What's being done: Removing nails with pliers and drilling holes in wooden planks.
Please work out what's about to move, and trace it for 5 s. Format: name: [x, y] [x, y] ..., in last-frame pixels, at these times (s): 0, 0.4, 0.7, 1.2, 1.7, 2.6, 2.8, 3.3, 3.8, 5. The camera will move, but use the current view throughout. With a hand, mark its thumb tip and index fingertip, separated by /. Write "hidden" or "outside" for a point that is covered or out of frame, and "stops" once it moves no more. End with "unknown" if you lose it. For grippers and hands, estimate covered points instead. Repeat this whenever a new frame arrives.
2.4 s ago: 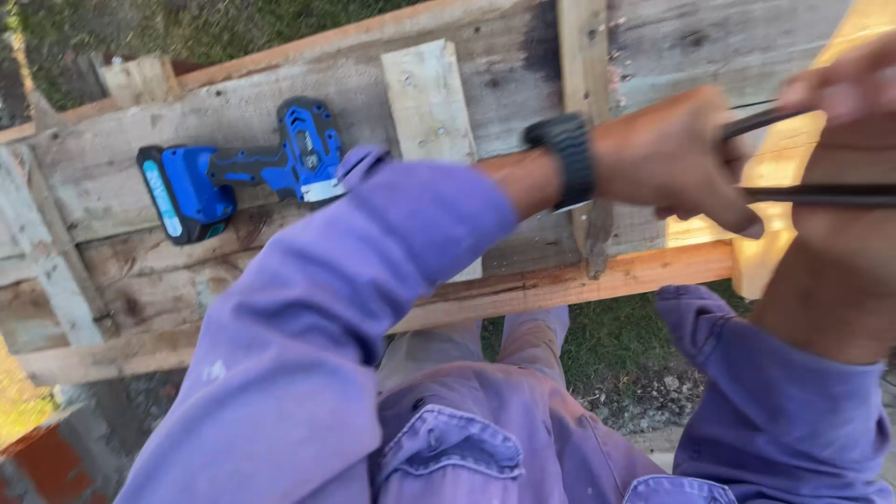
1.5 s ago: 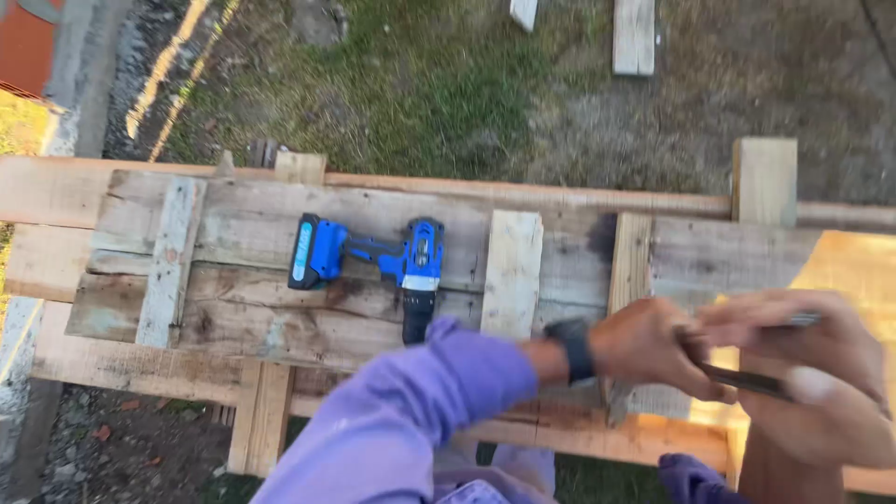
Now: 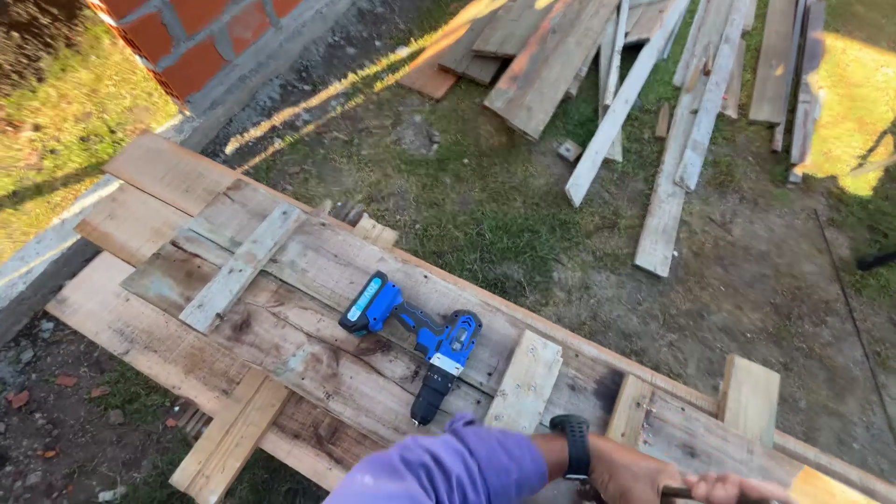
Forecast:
blue and black cordless drill: [423, 336] [423, 336] [423, 336] [423, 336] [423, 336] [423, 336] [423, 336] [417, 335] [429, 341] [469, 466]
long-handled steel pliers: [707, 494] outside outside outside outside outside stops
metal drill bit: hidden hidden hidden outside outside outside outside [380, 432] [312, 409] [436, 302]
left hand: outside outside outside outside outside outside outside [389, 440]/[388, 473] [314, 412]/[318, 432] [464, 371]/[454, 352]
right hand: [749, 494]/[778, 496] outside unknown

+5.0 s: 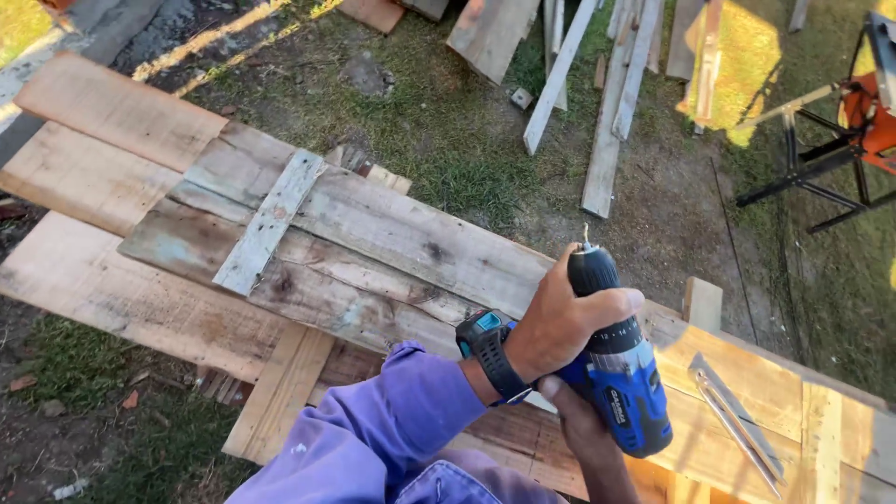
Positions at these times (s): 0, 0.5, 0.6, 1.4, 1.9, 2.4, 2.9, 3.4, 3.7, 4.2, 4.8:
blue and black cordless drill: [602, 371] [619, 391] [624, 394] [625, 392] [608, 388] [473, 339] [454, 323] stops
metal drill bit: [585, 237] [540, 248] [547, 249] [561, 255] [579, 251] [591, 307] [560, 338] [568, 339] [566, 340] hidden hidden
left hand: [632, 292]/[601, 279] [535, 219]/[553, 248] [541, 222]/[565, 250] [566, 242]/[594, 266] [602, 282]/[597, 308] [558, 348]/[529, 351] [519, 368]/[500, 355] [520, 357]/[502, 341] [514, 355]/[499, 335] [501, 347]/[492, 330] [503, 348]/[496, 330]
right hand: [550, 376]/[579, 327] [599, 396]/[584, 365] [599, 397]/[585, 366] [600, 397]/[589, 364] [564, 389]/[576, 358] [580, 347]/[605, 318] [539, 347]/[535, 321] [550, 341]/[541, 328] [539, 356]/[537, 322] [521, 340]/[525, 322] [525, 341]/[528, 321]

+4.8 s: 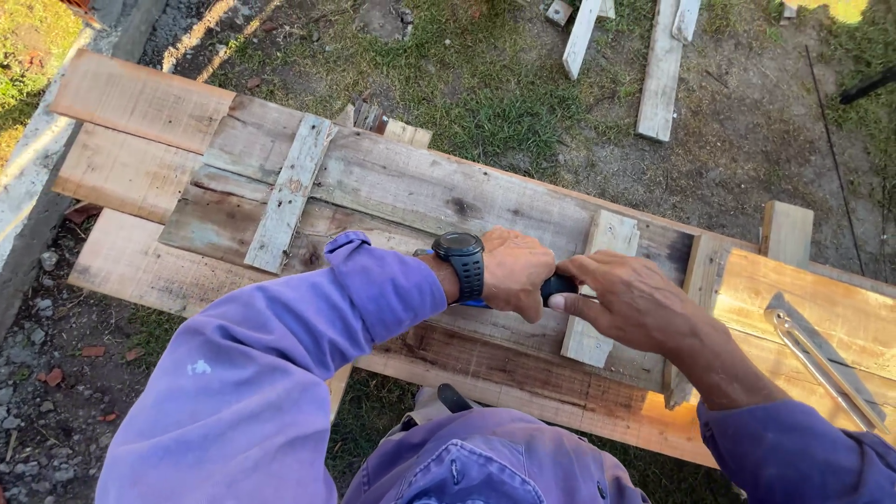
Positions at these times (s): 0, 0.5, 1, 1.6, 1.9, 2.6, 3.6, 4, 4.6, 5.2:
blue and black cordless drill: [479, 284] [471, 265] [469, 267] [454, 262] [452, 261] [457, 267] [459, 246] [459, 249] [457, 256] [472, 276]
left hand: [532, 311]/[525, 292] [538, 296]/[529, 278] [536, 272]/[528, 259] [555, 246]/[529, 247] [530, 257]/[514, 259] [527, 268]/[516, 259] [536, 228]/[521, 228] [537, 238]/[517, 234] [537, 247]/[520, 243] [517, 309]/[505, 244]
right hand: [554, 302]/[559, 280] [556, 292]/[566, 277] [544, 286]/[561, 275] [538, 268]/[544, 247] [540, 273]/[549, 252] [545, 281]/[554, 264] [535, 235]/[548, 220] [541, 246]/[548, 231] [550, 264]/[559, 245] [686, 304]/[697, 280]

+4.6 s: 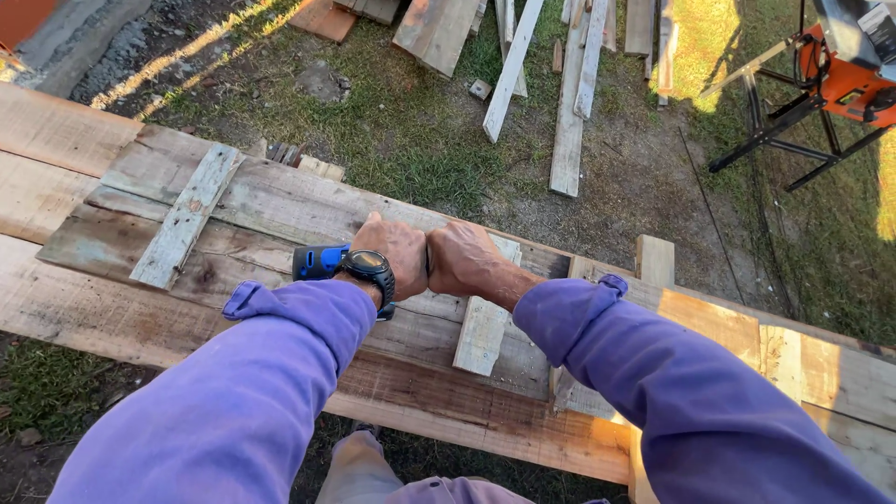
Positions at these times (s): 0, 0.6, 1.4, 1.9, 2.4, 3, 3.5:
blue and black cordless drill: [350, 270] [360, 286] [495, 411] [505, 467] [523, 496] [474, 422] [339, 360]
metal drill bit: hidden [470, 272] [565, 303] [558, 350] [559, 368] [455, 308] [223, 304]
left hand: [424, 261]/[413, 260] [403, 317]/[393, 257] [517, 388]/[512, 356] [534, 431]/[522, 411] [549, 456]/[525, 432] [456, 450]/[447, 420] [319, 385]/[320, 367]
right hand: [435, 277]/[446, 261] [537, 300]/[545, 278] [473, 435]/[505, 378] [496, 488]/[511, 439] outside/[530, 467] [483, 448]/[480, 394] [368, 384]/[316, 340]

